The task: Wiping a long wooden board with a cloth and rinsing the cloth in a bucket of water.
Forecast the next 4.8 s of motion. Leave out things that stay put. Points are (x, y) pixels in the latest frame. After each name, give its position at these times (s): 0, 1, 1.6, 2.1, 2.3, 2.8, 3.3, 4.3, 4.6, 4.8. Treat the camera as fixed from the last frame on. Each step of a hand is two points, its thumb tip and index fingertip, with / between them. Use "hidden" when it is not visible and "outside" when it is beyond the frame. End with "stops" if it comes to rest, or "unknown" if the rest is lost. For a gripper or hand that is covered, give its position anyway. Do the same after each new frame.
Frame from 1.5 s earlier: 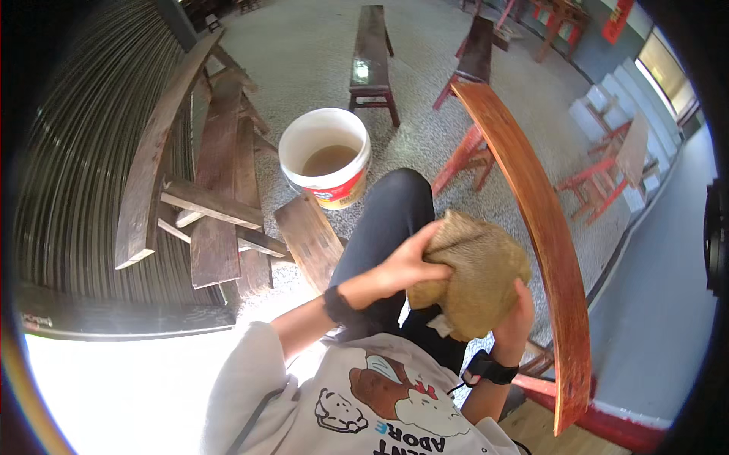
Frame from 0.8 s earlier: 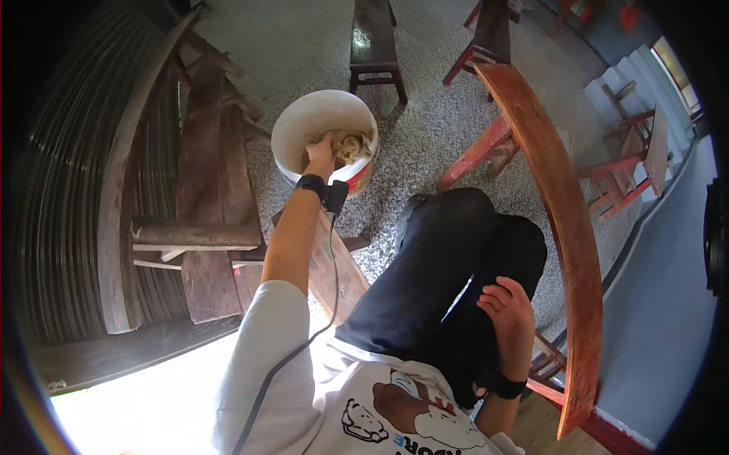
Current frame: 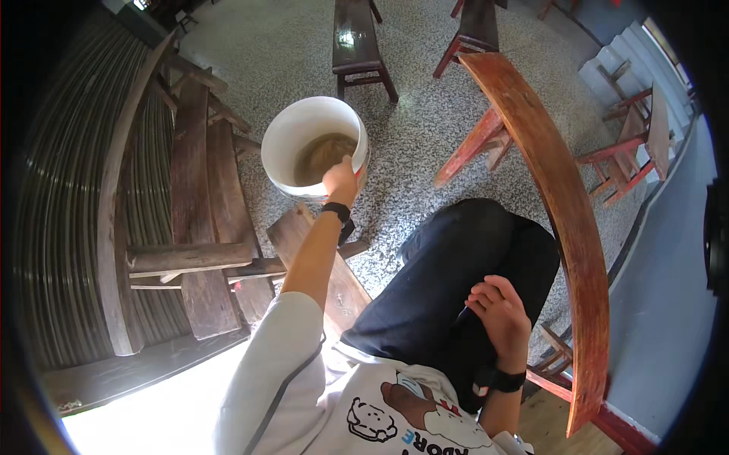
tan cleaning cloth: (328, 157) (328, 157) (328, 157) (380, 200) (376, 192) (393, 215) (369, 170) (386, 173) (392, 164) (391, 180)
white plastic bucket: (316, 149) (364, 184) (375, 192) stops
left hand: (350, 167)/(347, 166) (374, 237)/(379, 234) (381, 248)/(385, 244) (384, 198)/(373, 195) (391, 222)/(371, 195) (384, 212)/(383, 203) (353, 170)/(366, 164) (389, 197)/(367, 169) (397, 189)/(383, 173) (392, 179)/(393, 163)
right hand: (510, 303)/(489, 277) (493, 292)/(471, 269) (501, 303)/(480, 280) (507, 305)/(484, 284) (514, 305)/(490, 288) (504, 296)/(481, 279) (418, 146)/(419, 151) (364, 156)/(375, 157) (387, 157)/(400, 157) (383, 150)/(385, 152)

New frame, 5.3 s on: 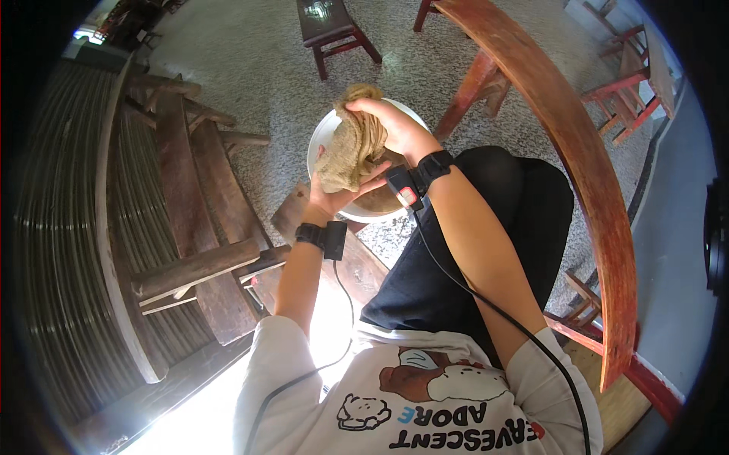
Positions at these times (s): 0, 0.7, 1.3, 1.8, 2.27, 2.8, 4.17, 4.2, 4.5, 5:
tan cleaning cloth: (352, 142) (374, 155) (378, 153) (382, 166) (380, 158) (378, 145) (344, 169) (343, 168) (338, 179) (359, 169)
left hand: (322, 148)/(359, 144) (389, 191)/(383, 158) (385, 188)/(376, 165) (377, 183)/(366, 163) (396, 195)/(390, 184) (363, 135)/(363, 140) (323, 152)/(363, 163) (319, 156)/(360, 163) (349, 198)/(350, 168) (363, 186)/(363, 157)
right hand: (348, 103)/(339, 107) (357, 118)/(361, 124) (369, 135)/(382, 130) (376, 112)/(381, 108) (384, 94)/(385, 93) (396, 136)/(392, 123) (365, 136)/(358, 127) (361, 137)/(355, 128) (349, 147)/(343, 142) (377, 155)/(377, 158)

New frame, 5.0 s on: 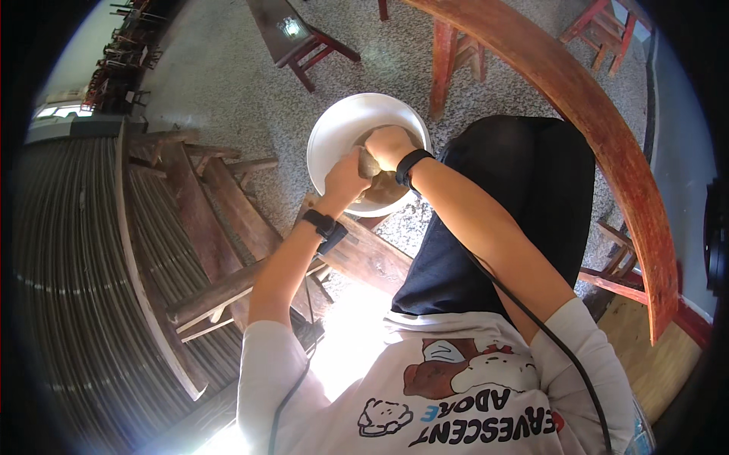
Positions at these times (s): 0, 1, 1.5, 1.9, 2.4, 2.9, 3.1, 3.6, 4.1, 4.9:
white plastic bucket: (368, 155) (363, 152) (375, 177) (403, 176) (384, 161) (360, 147) (353, 155) (362, 154) (380, 158) (384, 109)
left hand: (373, 178)/(367, 151) (354, 172)/(356, 167) (422, 231)/(422, 227) (426, 215)/(415, 210) (403, 225)/(408, 225) (438, 166)/(436, 164) (455, 208)/(455, 202) (427, 321)/(430, 309) (483, 423)/(482, 413) (538, 376)/(532, 358)
right hand: (380, 146)/(381, 148) (404, 120)/(412, 117) (359, 105)/(365, 97) (404, 133)/(398, 141) (397, 174)/(398, 177) (367, 166)/(378, 166) (359, 167)/(371, 169) (367, 162)/(381, 162) (385, 157)/(398, 159) (380, 134)/(391, 127)

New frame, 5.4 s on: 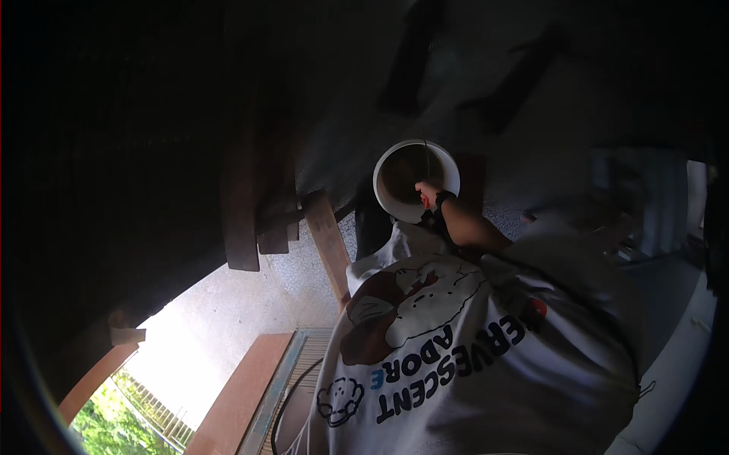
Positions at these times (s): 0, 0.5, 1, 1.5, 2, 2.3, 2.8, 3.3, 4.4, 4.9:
white plastic bucket: (416, 181) (400, 175) (392, 160) (394, 151) (387, 118) (388, 95) (393, 86) (401, 80) (399, 93) (426, 96)
right hand: (410, 186)/(415, 189) (413, 191)/(415, 191) (414, 173)/(416, 175) (439, 168)/(435, 162) (422, 114)/(429, 118) (420, 84)/(424, 89) (412, 85)/(413, 88) (399, 81)/(405, 84) (310, 367)/(309, 370) (315, 313)/(314, 314)

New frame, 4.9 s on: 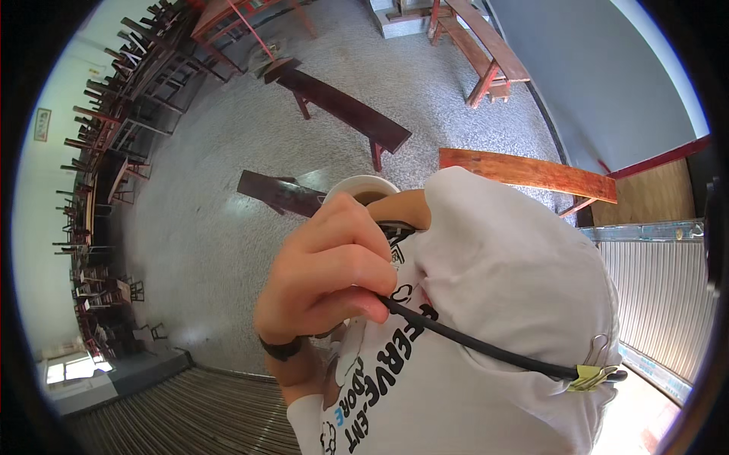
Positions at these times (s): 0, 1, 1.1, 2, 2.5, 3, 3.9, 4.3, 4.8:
white plastic bucket: (362, 196) (351, 213) (350, 210) (368, 213) (360, 219) (350, 225) (349, 217) (357, 230) (359, 225)
left hand: (388, 331)/(385, 288) (579, 301)/(575, 273) (595, 296)/(590, 269) (384, 204)/(388, 169) (350, 214)/(365, 163) (285, 311)/(283, 276) (277, 339)/(272, 299) (306, 325)/(290, 307) (419, 405)/(416, 404)
right hand: (564, 310)/(565, 312) (353, 226)/(354, 227) (353, 224)/(353, 225) (506, 304)/(502, 302) (335, 184)/(342, 189) (342, 209)/(347, 206) (340, 219)/(343, 217) (346, 206)/(352, 200) (344, 197)/(354, 192)

